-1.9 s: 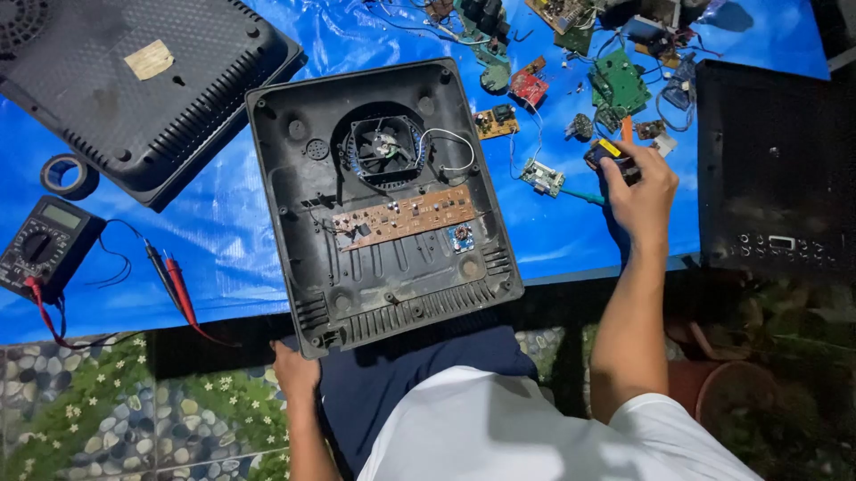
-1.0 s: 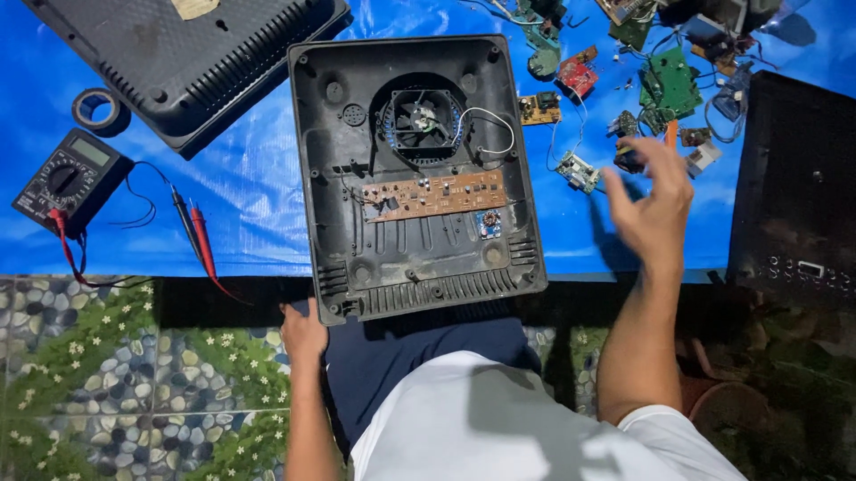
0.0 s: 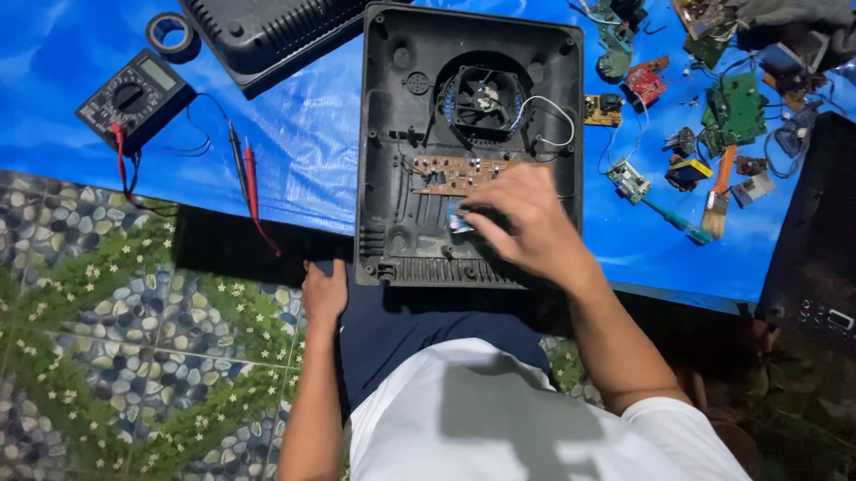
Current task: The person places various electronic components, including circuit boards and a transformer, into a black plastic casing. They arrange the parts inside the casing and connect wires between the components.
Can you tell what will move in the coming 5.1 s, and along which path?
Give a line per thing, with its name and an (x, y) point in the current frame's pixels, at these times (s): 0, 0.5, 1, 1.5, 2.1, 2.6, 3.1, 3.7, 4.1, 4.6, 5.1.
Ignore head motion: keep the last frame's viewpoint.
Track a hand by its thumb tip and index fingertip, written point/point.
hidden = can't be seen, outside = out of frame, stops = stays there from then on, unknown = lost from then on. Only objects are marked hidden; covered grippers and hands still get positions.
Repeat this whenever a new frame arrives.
small blue circuit module: (459, 219) (411, 219) (380, 204) (386, 202) (381, 205) (420, 193) (424, 201) (434, 233) (436, 240) (449, 240) (537, 177)
right hand: (466, 217)/(466, 205) (422, 219)/(422, 209) (392, 203)/(391, 193) (402, 184)/(400, 179) (390, 206)/(386, 189) (417, 199)/(404, 177) (426, 207)/(418, 189) (458, 244)/(446, 214) (450, 248)/(436, 225) (460, 244)/(454, 226) (543, 170)/(548, 151)

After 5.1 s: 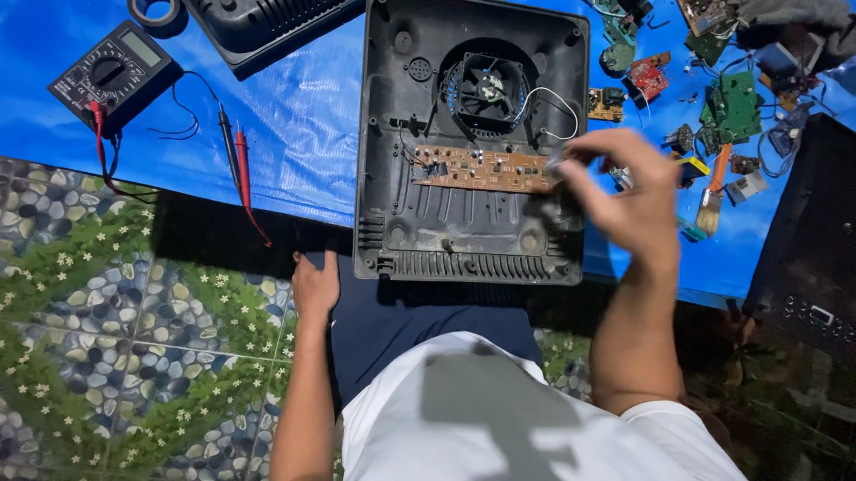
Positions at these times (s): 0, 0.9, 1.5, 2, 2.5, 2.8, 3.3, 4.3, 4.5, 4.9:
small transformer with yellow tape: (690, 168) (685, 166) (701, 158) (540, 216) (530, 218) (527, 216) (524, 214) (526, 221) (525, 218) (532, 218)
small blue circuit module: (555, 170) (643, 134) stops
right hand: (561, 163)/(567, 144) (674, 177)/(699, 152) (702, 172)/(729, 146) (542, 224)/(540, 202) (535, 225)/(534, 204) (534, 227)/(533, 203) (528, 224)/(526, 202) (533, 231)/(530, 205) (532, 227)/(529, 201) (612, 204)/(632, 170)

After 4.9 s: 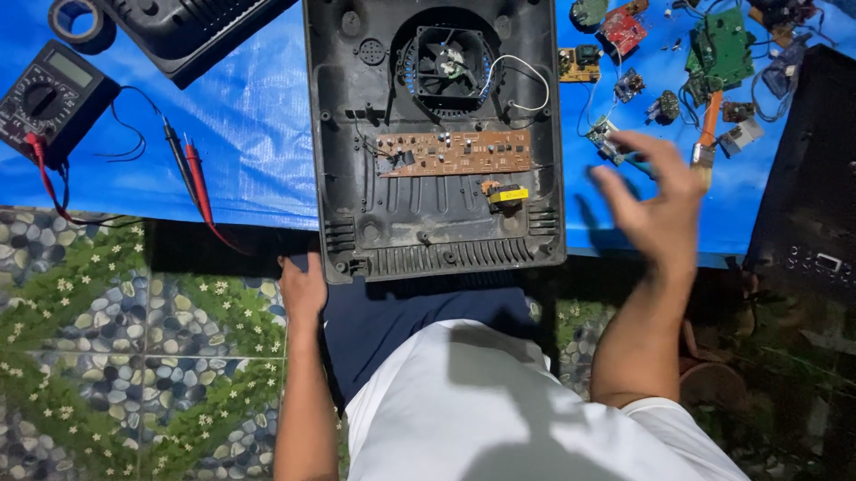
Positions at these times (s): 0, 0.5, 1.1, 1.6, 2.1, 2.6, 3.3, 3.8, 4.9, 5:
white and green circuit board: (606, 138) (606, 138) (606, 138) (615, 138) (631, 158) (626, 150) stops
yellow circuit board with white wires: (578, 63) (578, 63) (578, 63) (578, 63) (578, 63) (578, 63) (589, 56) (635, 54) (579, 114) (538, 132)
left hand: (313, 253)/(286, 260) (314, 251)/(287, 260) (310, 252)/(285, 258) (313, 253)/(296, 261) (311, 253)/(284, 257) (312, 252)/(286, 257) (318, 249)/(286, 256) (317, 249)/(285, 254) (321, 315)/(278, 270) (408, 296)/(353, 243)
right hand: (595, 173)/(614, 134) (679, 176)/(706, 150) (683, 120)/(684, 113) (616, 158)/(636, 134) (665, 164)/(647, 165) (647, 158)/(654, 142) (601, 76)/(599, 31) (642, 67)/(653, 32) (581, 146)/(617, 92) (542, 167)/(570, 112)

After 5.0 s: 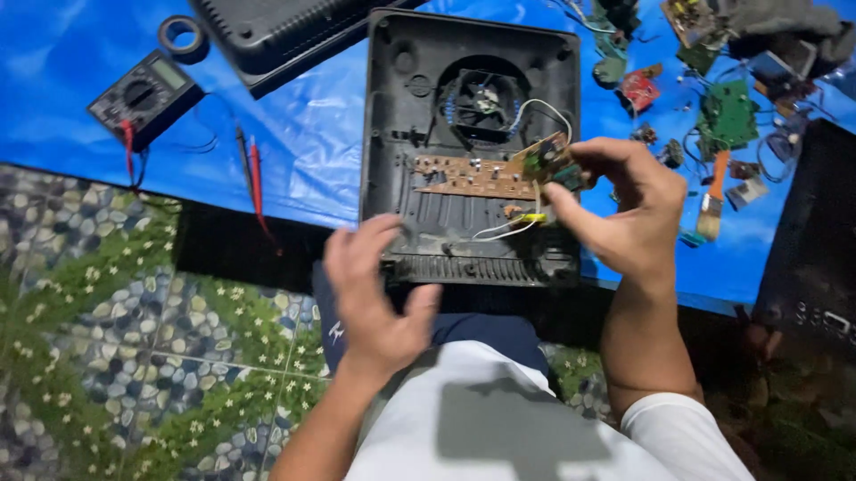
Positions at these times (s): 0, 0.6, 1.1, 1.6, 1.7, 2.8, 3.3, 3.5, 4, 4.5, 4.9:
yellow circuit board with white wires: (551, 163) (457, 191) (467, 192) (452, 208) (443, 212) (454, 205) (462, 214) (460, 206) (444, 211) (446, 215) (452, 214)
left hand: (437, 282)/(397, 231) (406, 296)/(408, 317) (398, 290)/(396, 309) (324, 267)/(332, 298) (321, 265)/(333, 295) (437, 169)/(427, 202) (410, 176)/(408, 210) (413, 175)/(412, 212) (418, 181)/(417, 210) (420, 178)/(419, 212) (423, 179)/(424, 215)
right hand: (553, 192)/(577, 148) (468, 212)/(472, 175) (477, 213)/(484, 175) (465, 212)/(460, 190) (458, 216)/(450, 195) (454, 211)/(458, 191) (482, 235)/(476, 194) (471, 219)/(481, 193) (470, 221)/(477, 211) (457, 231)/(461, 202) (457, 229)/(473, 207)

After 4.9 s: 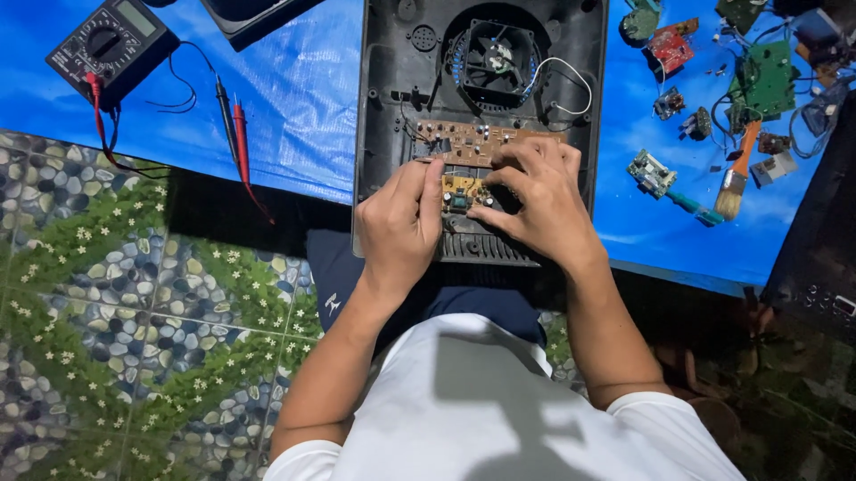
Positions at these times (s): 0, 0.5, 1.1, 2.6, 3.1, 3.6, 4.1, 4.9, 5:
left hand: (438, 159)/(437, 199) (437, 160)/(434, 201) (436, 162)/(431, 200) (426, 175)/(442, 184) (467, 190)/(464, 189) (446, 182)/(447, 189) (468, 186)/(473, 173) (472, 193)/(478, 189) (473, 194)/(481, 188)
right hand: (471, 209)/(489, 185) (473, 206)/(488, 182) (475, 204)/(487, 177) (526, 162)/(522, 162) (484, 216)/(483, 208) (557, 160)/(554, 152) (512, 173)/(510, 159) (506, 179)/(507, 178) (508, 178)/(506, 179)

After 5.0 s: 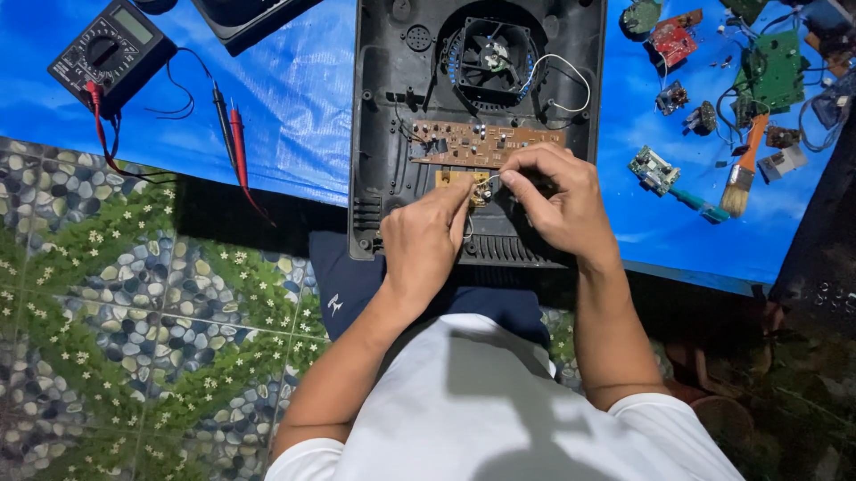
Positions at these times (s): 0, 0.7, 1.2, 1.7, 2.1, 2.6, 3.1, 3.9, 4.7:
left hand: (468, 190)/(477, 184) (473, 192)/(482, 188) (466, 191)/(476, 178) (497, 211)/(494, 186) (491, 225)/(486, 215) (364, 214)/(352, 196) (353, 215)/(341, 191) (366, 229)/(338, 195) (366, 233)/(338, 194)
right hand: (505, 173)/(502, 175) (512, 169)/(510, 170) (492, 190)/(496, 183) (498, 189)/(490, 179) (516, 178)/(512, 176) (515, 174)/(510, 173) (521, 173)/(520, 171) (526, 183)/(525, 181) (522, 165)/(524, 163)

